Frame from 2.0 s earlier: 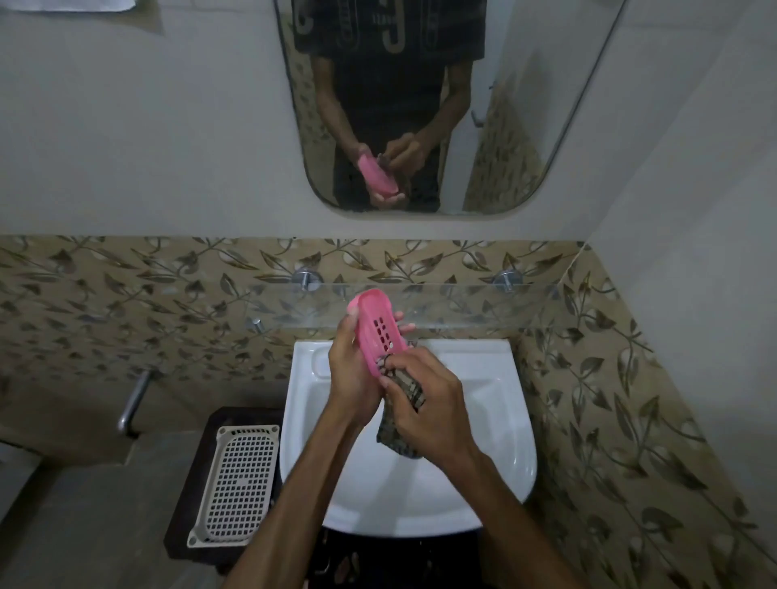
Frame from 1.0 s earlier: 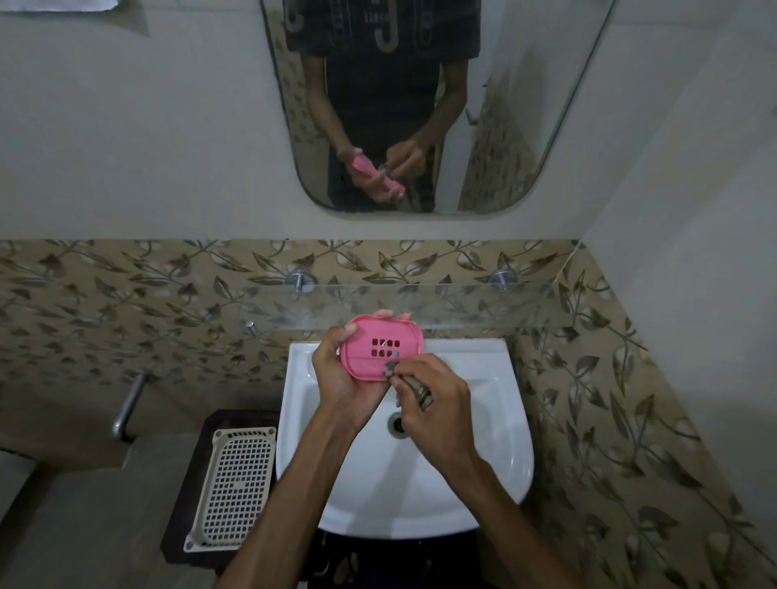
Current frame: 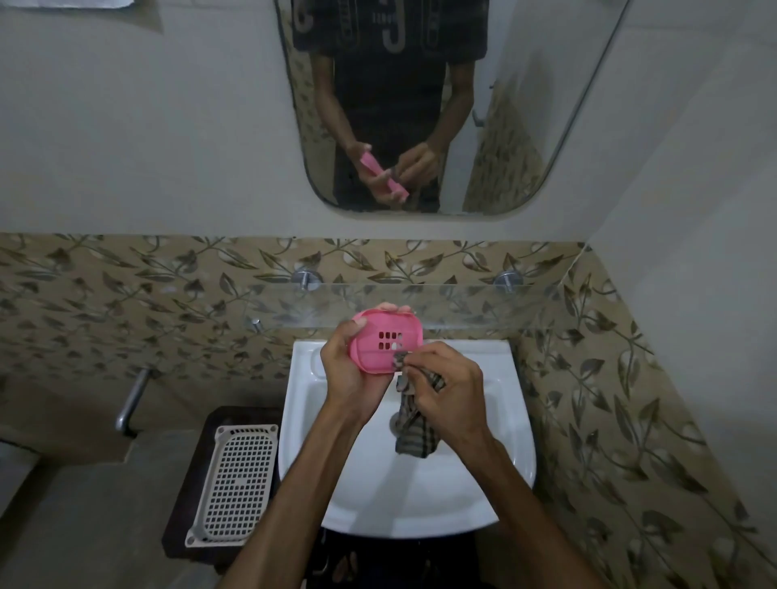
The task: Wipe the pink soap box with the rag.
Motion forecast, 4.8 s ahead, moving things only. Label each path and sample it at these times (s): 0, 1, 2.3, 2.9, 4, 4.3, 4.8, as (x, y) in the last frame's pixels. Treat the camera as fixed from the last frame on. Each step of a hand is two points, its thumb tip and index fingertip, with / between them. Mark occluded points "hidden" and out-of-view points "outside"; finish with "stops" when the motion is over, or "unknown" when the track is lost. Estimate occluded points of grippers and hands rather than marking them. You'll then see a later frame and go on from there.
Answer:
dark checkered rag: (415, 419) (412, 389) (394, 410) (399, 401) (398, 395) (392, 397) (405, 369)
left hand: (376, 320)/(401, 311) (361, 309)/(401, 317) (376, 326)/(393, 302) (382, 308)/(408, 304) (380, 314)/(395, 290) (374, 321)/(390, 293) (362, 320)/(383, 301)
right hand: (413, 367)/(406, 356) (385, 371)/(379, 360) (383, 345)/(380, 336) (387, 335)/(386, 324) (389, 311)/(391, 310) (384, 319)/(387, 317) (398, 298)/(401, 299)

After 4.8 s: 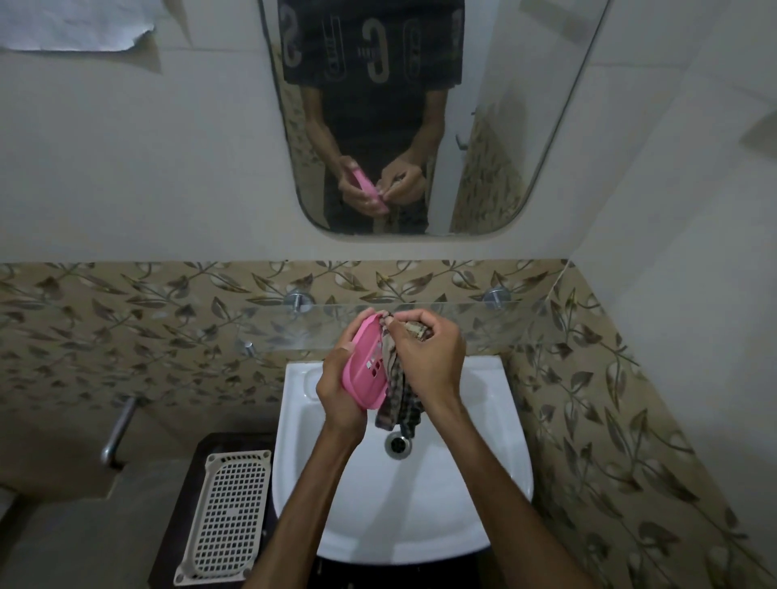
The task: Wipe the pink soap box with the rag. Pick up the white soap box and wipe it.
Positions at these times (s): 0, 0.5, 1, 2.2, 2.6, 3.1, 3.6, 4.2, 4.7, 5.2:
pink soap box: (365, 362) (368, 356) (373, 343) (367, 356) (372, 387) (387, 412) (351, 404) (357, 406) (364, 402) (335, 381)
dark checkered rag: (398, 389) (408, 419) (412, 350) (378, 388) (401, 404) (399, 487) (376, 468) (367, 472) (366, 453) (329, 431)
white soap box: (312, 384) (312, 384) (312, 384) (312, 384) (312, 384) (312, 384) (312, 384) (312, 384) (334, 373) (295, 377)
left hand: (355, 340)/(375, 321) (356, 337)/(369, 316) (372, 313)/(386, 297) (354, 346)/(378, 337) (365, 362)/(379, 353) (401, 428)/(389, 386) (366, 437)/(343, 399) (356, 435)/(343, 387) (324, 397)/(327, 358) (317, 399)/(284, 373)
right hand: (389, 318)/(392, 319) (397, 347)/(394, 341) (391, 321)/(388, 313) (363, 370)/(352, 360) (400, 383)/(393, 380) (391, 428)/(382, 433) (374, 421)/(370, 427) (360, 428)/(362, 427) (367, 420)/(369, 424) (328, 396)/(332, 406)

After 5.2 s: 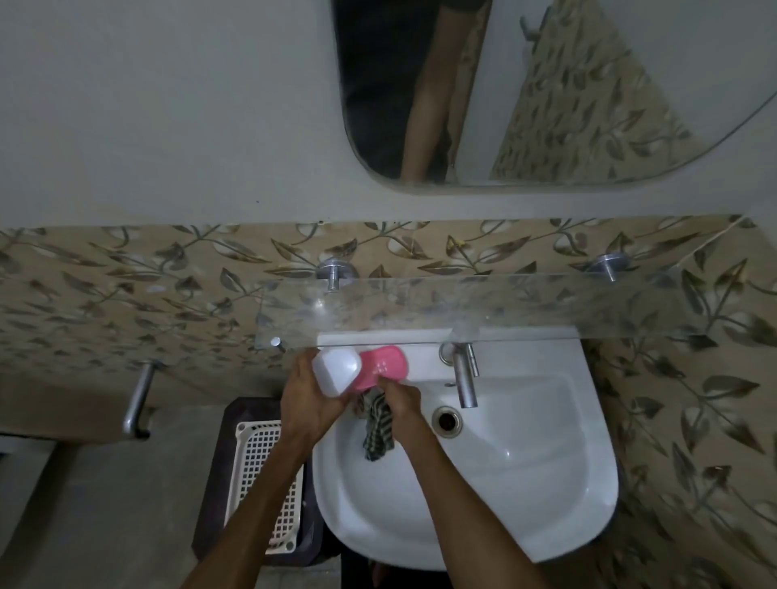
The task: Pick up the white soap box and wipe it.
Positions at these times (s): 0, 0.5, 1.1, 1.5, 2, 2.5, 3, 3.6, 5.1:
dark checkered rag: (376, 424) (384, 425) (446, 440) (490, 475) (501, 472) (501, 478) (493, 469) (492, 525) (497, 496)
white soap box: (336, 370) (339, 390) (389, 403) (499, 427) (515, 454) (517, 422) (502, 393) (488, 371) (487, 405)
left hand: (362, 390)/(318, 355) (366, 410)/(323, 380) (410, 427)/(364, 377) (493, 445)/(463, 377) (504, 409)/(506, 405) (498, 398)/(511, 371) (488, 375)/(490, 350) (487, 374)/(476, 326) (484, 384)/(479, 344)
right hand: (373, 383)/(376, 392) (371, 395)/(372, 398) (429, 413)/(433, 392) (477, 423)/(477, 398) (484, 445)/(467, 425) (508, 422)/(487, 396) (493, 417)/(474, 403) (469, 434)/(453, 409) (480, 456)/(458, 423)

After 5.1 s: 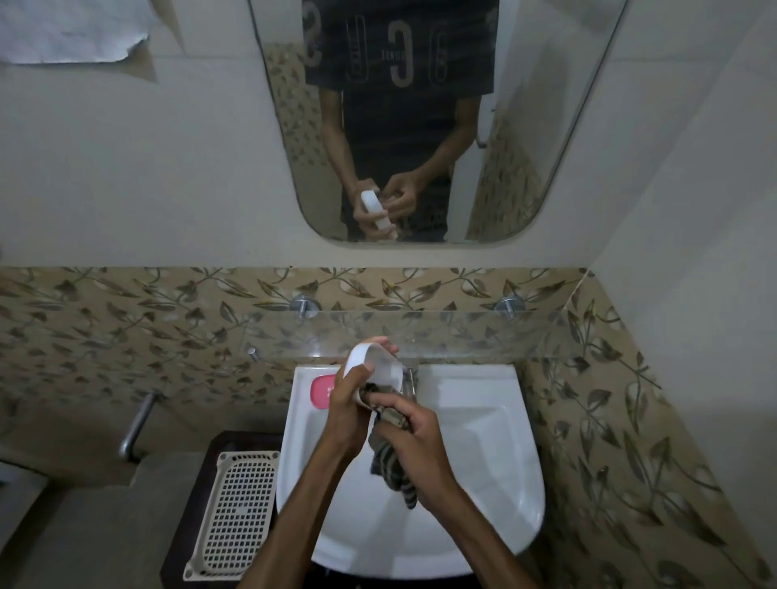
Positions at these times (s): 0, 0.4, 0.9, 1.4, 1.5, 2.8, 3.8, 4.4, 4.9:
dark checkered rag: (390, 452) (379, 476) (405, 475) (409, 447) (409, 460) (407, 461) (397, 486) (388, 490) (395, 494)
white soap box: (373, 373) (375, 387) (375, 420) (386, 410) (386, 407) (391, 386) (393, 382) (388, 378) (386, 379)
left hand: (378, 364)/(386, 346) (376, 359)/(392, 354) (378, 391)/(393, 393) (391, 392)/(402, 382) (394, 389)/(404, 379) (393, 369)/(400, 357) (392, 376)/(402, 354) (388, 375)/(395, 348) (389, 378)/(394, 347)
right hand: (382, 424)/(365, 397) (385, 423)/(377, 411) (406, 440)/(388, 418) (399, 419)/(391, 398) (397, 422)/(387, 398) (399, 406)/(390, 394) (380, 419)/(371, 420) (378, 417)/(370, 413) (384, 423)/(371, 423)

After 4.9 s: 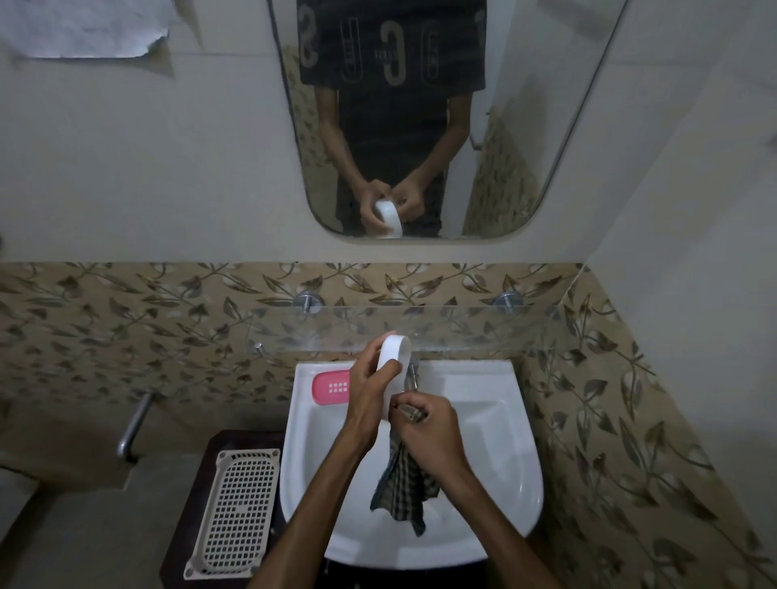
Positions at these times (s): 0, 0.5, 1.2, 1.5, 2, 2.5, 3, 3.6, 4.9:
dark checkered rag: (404, 480) (407, 471) (418, 467) (415, 464) (411, 466) (393, 453) (415, 456) (412, 456) (398, 408)
left hand: (397, 367)/(400, 339) (394, 359)/(397, 328) (393, 339)/(411, 340) (393, 343)/(414, 337) (393, 347)/(406, 346) (390, 344)/(411, 340) (387, 362)/(401, 352) (390, 367)/(406, 356) (384, 373)/(393, 376)
right hand: (391, 412)/(380, 411) (390, 400)/(379, 399) (413, 405)/(392, 393) (402, 404)/(385, 396) (391, 395)/(387, 393) (381, 406)/(378, 393) (401, 407)/(385, 385) (402, 395)/(390, 386) (381, 386)/(369, 379)

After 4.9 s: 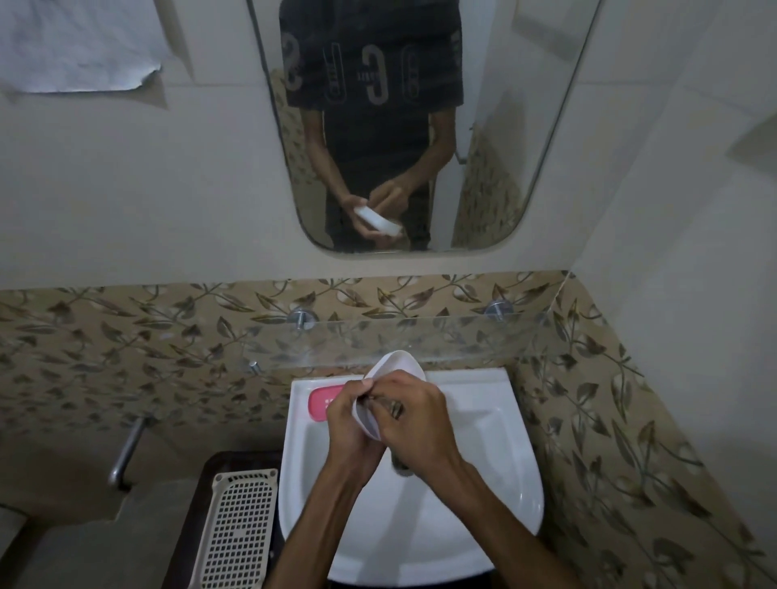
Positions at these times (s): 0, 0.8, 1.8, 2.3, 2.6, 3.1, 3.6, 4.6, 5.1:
dark checkered rag: (395, 419) (400, 455) (402, 481) (418, 462) (418, 493) (419, 474) (394, 452) (421, 442) (446, 423)
white soap box: (388, 385) (390, 383) (391, 388) (387, 393) (388, 402) (401, 400) (382, 398) (396, 389) (394, 392)
left hand: (380, 385)/(389, 388) (386, 377)/(396, 380) (389, 384)/(387, 360) (379, 358)/(401, 375) (383, 372)/(404, 389) (403, 397)/(418, 396) (389, 389)/(407, 395) (399, 372)/(401, 378) (401, 384)/(408, 372)
right hand: (377, 398)/(365, 391) (384, 387)/(376, 380) (384, 414)/(371, 416) (403, 437)/(388, 427) (408, 448)/(388, 439) (388, 420)/(384, 415) (388, 390)/(388, 390) (403, 388)/(411, 380) (443, 380)/(445, 372)

